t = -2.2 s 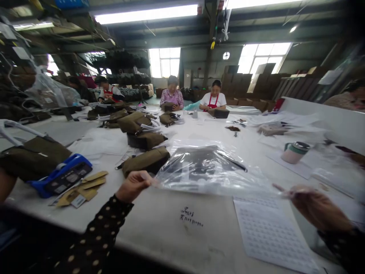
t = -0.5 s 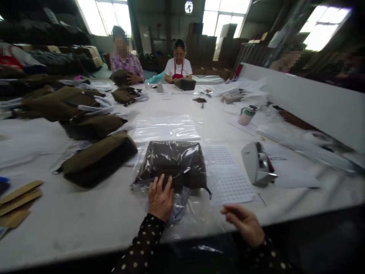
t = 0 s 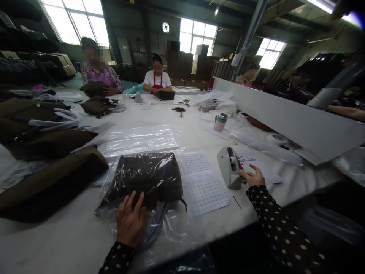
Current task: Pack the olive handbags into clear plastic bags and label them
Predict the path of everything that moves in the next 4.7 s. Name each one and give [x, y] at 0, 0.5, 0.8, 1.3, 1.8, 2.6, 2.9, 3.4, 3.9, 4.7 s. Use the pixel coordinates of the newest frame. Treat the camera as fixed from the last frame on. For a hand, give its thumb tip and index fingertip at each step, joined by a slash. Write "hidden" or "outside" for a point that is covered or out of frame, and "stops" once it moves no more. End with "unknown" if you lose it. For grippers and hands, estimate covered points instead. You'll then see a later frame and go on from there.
olive handbag in clear plastic bag: [146, 181] [146, 186] [140, 185] [140, 189] [147, 189] [137, 207] [137, 206] [133, 211] [126, 215] [133, 209]
left hand: [142, 208]/[142, 195] [139, 209]/[132, 196] [137, 211]/[122, 200] [134, 220]/[133, 207] outside/[154, 260] outside [127, 225]/[130, 219] outside/[95, 264] outside [108, 218]/[109, 221]
right hand: [241, 173]/[247, 169] [230, 184]/[236, 189] [135, 207]/[145, 200] [170, 181]/[162, 179] [189, 222]/[183, 221] [160, 232]/[166, 221] [162, 240]/[164, 223] [164, 225]/[166, 221] [155, 235]/[159, 226] [157, 229]/[168, 226]

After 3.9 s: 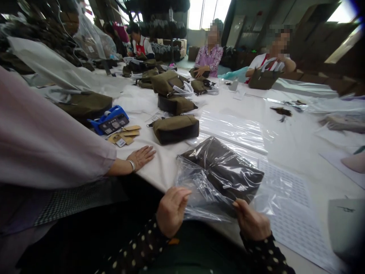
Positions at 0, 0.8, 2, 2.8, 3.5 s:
olive handbag in clear plastic bag: [221, 175] [222, 175] [217, 168] [220, 165] [214, 175]
left hand: [182, 195]/[186, 188] [204, 168]/[203, 170] [204, 184]/[205, 170] [207, 182]/[206, 167] [203, 187]/[194, 169]
right hand: [235, 207]/[237, 204] [241, 205]/[245, 210] outside unknown

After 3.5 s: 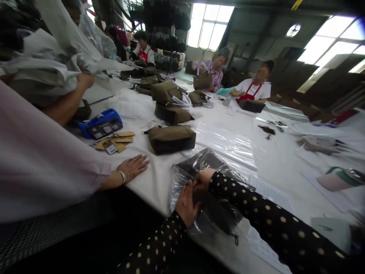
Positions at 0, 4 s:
olive handbag with wrapped handles: [172, 139] [200, 184]
left hand: [199, 203]/[191, 183] [197, 209]/[199, 206]
right hand: [196, 190]/[201, 186] [258, 189]/[245, 174]

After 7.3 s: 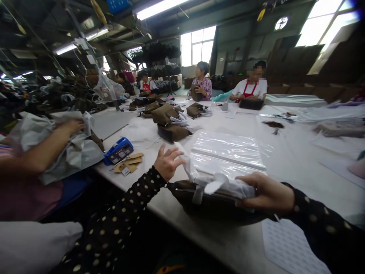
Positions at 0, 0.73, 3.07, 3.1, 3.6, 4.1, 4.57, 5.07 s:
olive handbag with wrapped handles: [220, 202] [221, 230] [220, 170] stops
clear plastic bag: hidden hidden hidden hidden hidden [219, 163] [220, 165] [221, 149]
thin white wrapping sheet: hidden hidden [145, 138] [143, 137] [152, 135] [162, 132] hidden hidden
left hand: [178, 163]/[185, 165] [190, 202]/[185, 191] [139, 143]/[139, 144] [139, 141]/[138, 142] unknown

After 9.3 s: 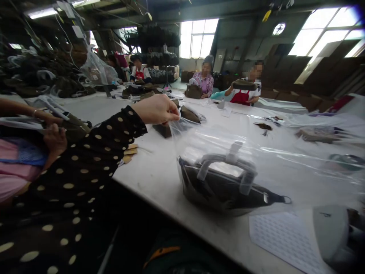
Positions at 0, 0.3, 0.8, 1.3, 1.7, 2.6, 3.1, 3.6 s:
olive handbag with wrapped handles: [225, 190] [221, 182] [214, 180] [210, 179] [216, 181] [217, 183] [214, 182] [218, 180]
clear plastic bag: [234, 169] [234, 166] [223, 165] [217, 168] [219, 172] [220, 176] [216, 174] [218, 166]
left hand: [180, 120]/[178, 121] [183, 118]/[181, 121] [184, 116]/[182, 120] [211, 144]/[208, 141] [228, 150]/[225, 151] [220, 162]/[220, 162] [211, 158]/[220, 158] [209, 125]/[211, 129]

